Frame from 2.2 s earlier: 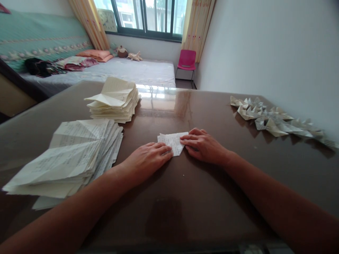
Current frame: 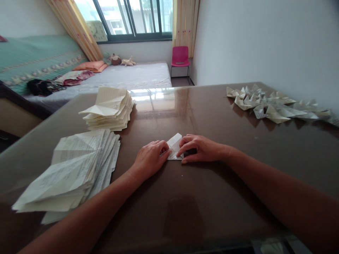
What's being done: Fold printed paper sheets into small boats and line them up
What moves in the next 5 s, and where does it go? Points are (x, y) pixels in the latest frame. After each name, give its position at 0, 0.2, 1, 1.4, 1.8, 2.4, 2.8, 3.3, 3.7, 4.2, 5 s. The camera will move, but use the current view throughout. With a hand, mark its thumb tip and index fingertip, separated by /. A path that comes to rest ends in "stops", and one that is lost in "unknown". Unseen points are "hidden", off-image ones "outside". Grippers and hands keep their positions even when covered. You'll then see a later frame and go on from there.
white printed paper sheet, partly folded: (174, 147) (174, 147) (170, 148) (170, 149) (171, 148) (174, 146) (174, 147) (177, 147) (179, 147) (179, 155) (177, 155)
left hand: (170, 151)/(167, 152) (170, 151)/(166, 152) (182, 182)/(183, 157) (183, 181)/(185, 160) (182, 181)/(185, 163) (180, 177)/(181, 166) (180, 177)/(181, 166) (178, 163)/(182, 158) (175, 161)/(178, 157) (171, 154)/(172, 155) (170, 170)/(173, 164)
right hand: (184, 162)/(178, 158) (183, 162)/(177, 158) (188, 156)/(180, 158) (193, 144)/(180, 143) (184, 144)/(181, 139) (181, 147)/(184, 140) (181, 145)/(184, 140) (185, 144)/(188, 143) (187, 137)/(183, 135) (183, 143)/(176, 142) (190, 166)/(183, 159)

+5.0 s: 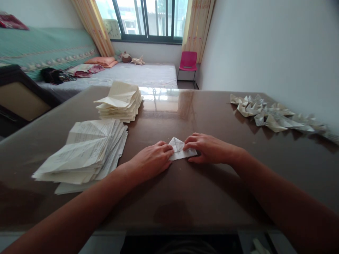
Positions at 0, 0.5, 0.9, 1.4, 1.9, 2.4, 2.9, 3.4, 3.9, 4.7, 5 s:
left hand: (172, 161)/(175, 157) (167, 160)/(170, 157) (166, 160)/(171, 157) (171, 162)/(172, 154) (173, 155)/(172, 155) (171, 157)/(174, 155) (170, 158)/(175, 154) (178, 155)/(182, 144) (177, 154)/(180, 144) (172, 165)/(173, 152) (170, 160)/(171, 154)
right hand: (190, 160)/(184, 153) (191, 155)/(185, 152) (185, 155)/(183, 153) (180, 155)/(180, 153) (184, 151)/(183, 150) (192, 152)/(185, 153) (192, 155)/(187, 155) (191, 144)/(180, 143) (200, 145)/(190, 149) (185, 152)/(174, 142) (190, 157)/(179, 145)

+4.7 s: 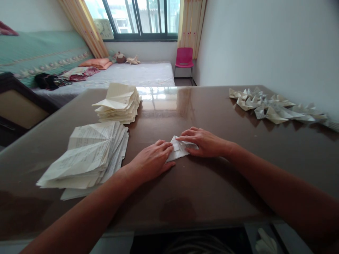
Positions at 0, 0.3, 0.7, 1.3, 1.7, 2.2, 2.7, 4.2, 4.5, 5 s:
left hand: (176, 164)/(175, 151) (174, 158)/(174, 152) (173, 154)/(172, 155) (170, 149)/(168, 152) (169, 147)/(167, 149) (171, 149)/(174, 145) (177, 154)/(186, 149) (169, 156)/(173, 152) (171, 154)/(171, 154) (178, 146)/(178, 145)
right hand: (188, 149)/(176, 140) (193, 154)/(181, 143) (188, 153)/(182, 148) (190, 144)/(188, 146) (191, 144)/(190, 144) (190, 144)/(191, 144) (195, 135)/(192, 135) (193, 157)/(187, 152) (200, 143)/(202, 147) (193, 147)/(192, 146)

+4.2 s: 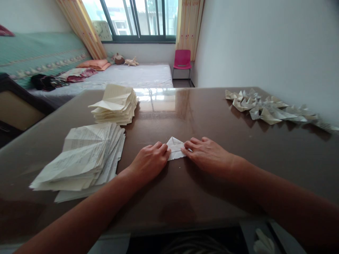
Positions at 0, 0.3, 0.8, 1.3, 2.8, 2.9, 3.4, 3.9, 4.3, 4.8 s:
white printed paper sheet, partly folded: (175, 149) (177, 148) (179, 149) (176, 150) (175, 147) (175, 147) (176, 147) (175, 148) (176, 150) (182, 133)
left hand: (166, 157)/(169, 153) (167, 155)/(167, 156) (174, 148)/(174, 146) (180, 149)/(177, 140) (182, 138)/(178, 139) (181, 138)/(178, 139) (183, 138)/(184, 139) (181, 138)/(181, 139) (183, 140)/(183, 143) (171, 135)/(169, 133)
right hand: (189, 158)/(183, 153) (195, 144)/(198, 148) (189, 148)/(188, 147) (189, 148)/(188, 147) (186, 143)/(185, 139) (185, 143)/(184, 140) (187, 142)/(185, 142) (187, 140)/(187, 142) (186, 142)/(187, 144) (194, 134)/(195, 137)

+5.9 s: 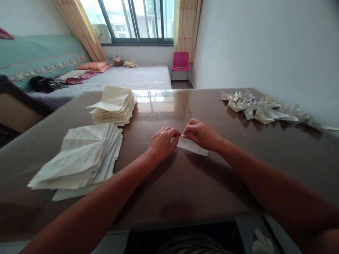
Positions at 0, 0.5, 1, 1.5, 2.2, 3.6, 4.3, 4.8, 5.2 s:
white printed paper sheet, partly folded: (189, 144) (189, 143) (188, 142) (189, 144) (192, 147) (182, 137) (179, 135) stops
left hand: (179, 137)/(180, 137) (179, 139)/(178, 141) (179, 137)/(181, 136) (178, 140)/(178, 141) (181, 140)/(178, 139) (175, 146)/(180, 144) (171, 136)/(169, 137) (172, 136)/(168, 136) (174, 138)/(177, 133)
right hand: (184, 136)/(185, 136) (183, 136)/(184, 135) (184, 135)/(183, 136) (183, 136)/(184, 137) (185, 135)/(185, 136) (194, 140)/(188, 136) (190, 136)/(190, 137) stops

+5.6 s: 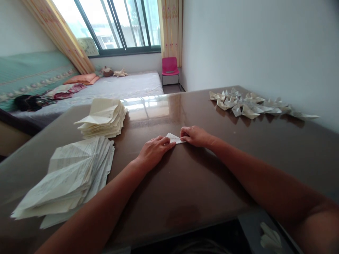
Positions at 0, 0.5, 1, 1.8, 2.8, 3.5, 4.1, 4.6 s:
left hand: (168, 148)/(176, 144) (171, 149)/(180, 143) (171, 149)/(180, 142) (171, 146)/(175, 142) (175, 148)/(175, 142) (174, 143)/(171, 146) stops

